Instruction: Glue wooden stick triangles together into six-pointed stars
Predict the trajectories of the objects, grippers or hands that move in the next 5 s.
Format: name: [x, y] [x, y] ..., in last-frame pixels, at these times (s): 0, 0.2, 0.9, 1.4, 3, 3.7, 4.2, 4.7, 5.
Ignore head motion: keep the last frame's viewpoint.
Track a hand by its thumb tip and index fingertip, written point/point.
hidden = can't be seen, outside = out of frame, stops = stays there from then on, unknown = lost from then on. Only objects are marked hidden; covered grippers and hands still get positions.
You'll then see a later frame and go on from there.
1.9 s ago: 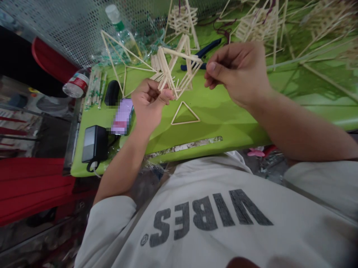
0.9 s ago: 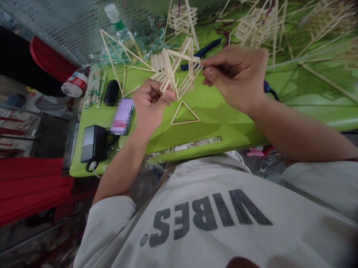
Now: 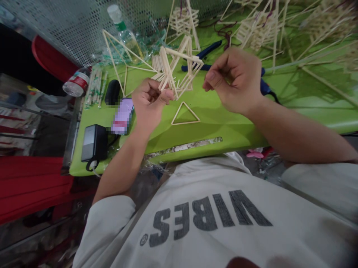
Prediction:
wooden stick six-pointed star: [180, 69] [174, 64] [174, 62] [178, 67] [188, 78] [192, 81] [186, 78] stops
left hand: [171, 88]/[163, 93] [165, 84]/[159, 89] [163, 83]/[158, 90] [166, 87]/[160, 91] [184, 102]/[173, 101] [189, 106]/[176, 104] [186, 103]/[172, 101] [184, 102]/[169, 100] [183, 101]/[169, 100]
right hand: [200, 76]/[209, 83] [192, 84]/[206, 86] [192, 85]/[204, 82] [203, 62]/[211, 70] [183, 93]/[194, 98] unknown

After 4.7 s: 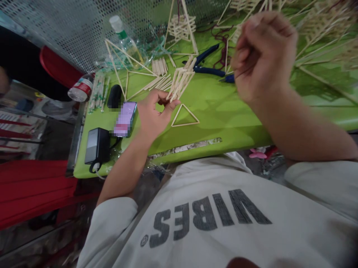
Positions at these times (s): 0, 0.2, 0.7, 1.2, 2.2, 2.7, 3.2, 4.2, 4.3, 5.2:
wooden stick six-pointed star: [181, 80] [181, 80] [182, 79] [179, 71] [171, 66] [159, 65] [170, 67] [171, 67] [172, 67] [185, 77]
left hand: [182, 104]/[168, 103] [181, 103]/[168, 103] [180, 102]/[167, 102] [171, 96]/[163, 96] [157, 87]/[155, 93] [155, 74]/[150, 90] [158, 88]/[155, 94] [160, 91]/[158, 95] [163, 90]/[160, 95] [187, 101]/[174, 106]
right hand: [222, 32]/[233, 44] [187, 60]/[199, 69] [204, 59]/[212, 62] [219, 32]/[225, 73] [197, 81]/[205, 80] unknown

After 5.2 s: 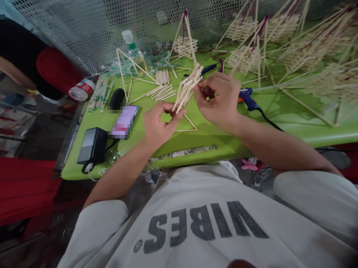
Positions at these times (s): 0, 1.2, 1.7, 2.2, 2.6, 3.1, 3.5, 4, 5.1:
wooden stick six-pointed star: [187, 88] [176, 78] [183, 83] [188, 86] [177, 77] [172, 72] [178, 76] [188, 89] [201, 110]
left hand: [188, 109]/[175, 113] [173, 101]/[163, 104] [179, 110]/[170, 108] [184, 110]/[174, 112] [174, 99]/[164, 104] [162, 93]/[159, 100] [167, 96]/[163, 101] [168, 96]/[166, 108] [178, 111]/[175, 120]

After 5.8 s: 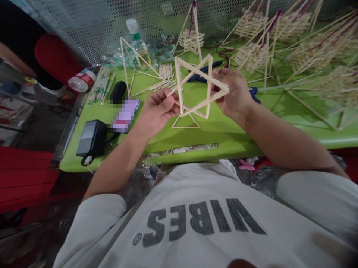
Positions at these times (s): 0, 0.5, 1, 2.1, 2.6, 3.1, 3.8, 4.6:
left hand: [175, 95]/[172, 104] [174, 91]/[170, 101] [177, 94]/[172, 105] [191, 104]/[175, 108] [188, 104]/[174, 108] [186, 100]/[176, 104] [182, 95]/[174, 103] [184, 96]/[179, 101]
right hand: [205, 65]/[212, 81] [199, 81]/[210, 78] [202, 80]/[205, 71] [198, 87]/[201, 87] [200, 84]/[206, 89] [223, 71]/[217, 84] [206, 73]/[207, 85] [213, 59]/[210, 80]

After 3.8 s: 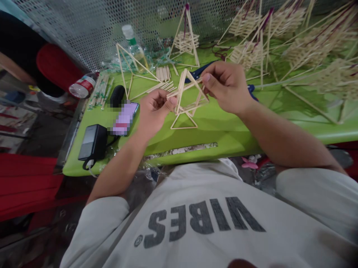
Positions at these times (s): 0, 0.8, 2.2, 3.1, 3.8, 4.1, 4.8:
wooden stick six-pointed star: [189, 93] [192, 82] [185, 76] [180, 76] [179, 74] [188, 80] [188, 79]
left hand: [178, 96]/[171, 105] [180, 97]/[176, 103] [170, 99]/[176, 98] [176, 95]/[169, 100] [181, 101]/[174, 96] [186, 108]/[176, 103] [187, 106]/[174, 103]
right hand: [200, 74]/[202, 86] [206, 59]/[205, 81] [203, 60]/[208, 83] [205, 80]/[209, 65] [186, 96]/[200, 77] [183, 95]/[201, 84] [183, 93]/[195, 96]

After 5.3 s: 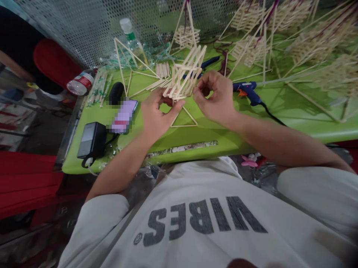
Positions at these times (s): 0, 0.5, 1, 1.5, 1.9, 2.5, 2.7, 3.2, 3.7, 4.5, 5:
wooden stick six-pointed star: [184, 74] [188, 76] [186, 75] [179, 69] [179, 67] [184, 60] [180, 65] [171, 72] [178, 75] [181, 74] [177, 71]
left hand: [185, 101]/[175, 97] [188, 104]/[175, 99] [187, 102]/[174, 99] [178, 97]/[173, 92] [174, 92]/[172, 90] [178, 92]/[176, 95] [180, 93]/[177, 99] [184, 93]/[182, 106] [188, 100]/[184, 113] [185, 93]/[182, 107] [179, 87]/[179, 104]
right hand: [184, 89]/[196, 92] [182, 89]/[195, 92] [186, 87]/[196, 96] [190, 82]/[200, 93] [190, 84]/[192, 90] [186, 84]/[191, 90] [184, 87]/[189, 91] [191, 83]/[196, 84] [188, 96]/[182, 96] [195, 90]/[194, 92] [215, 65]/[213, 85]

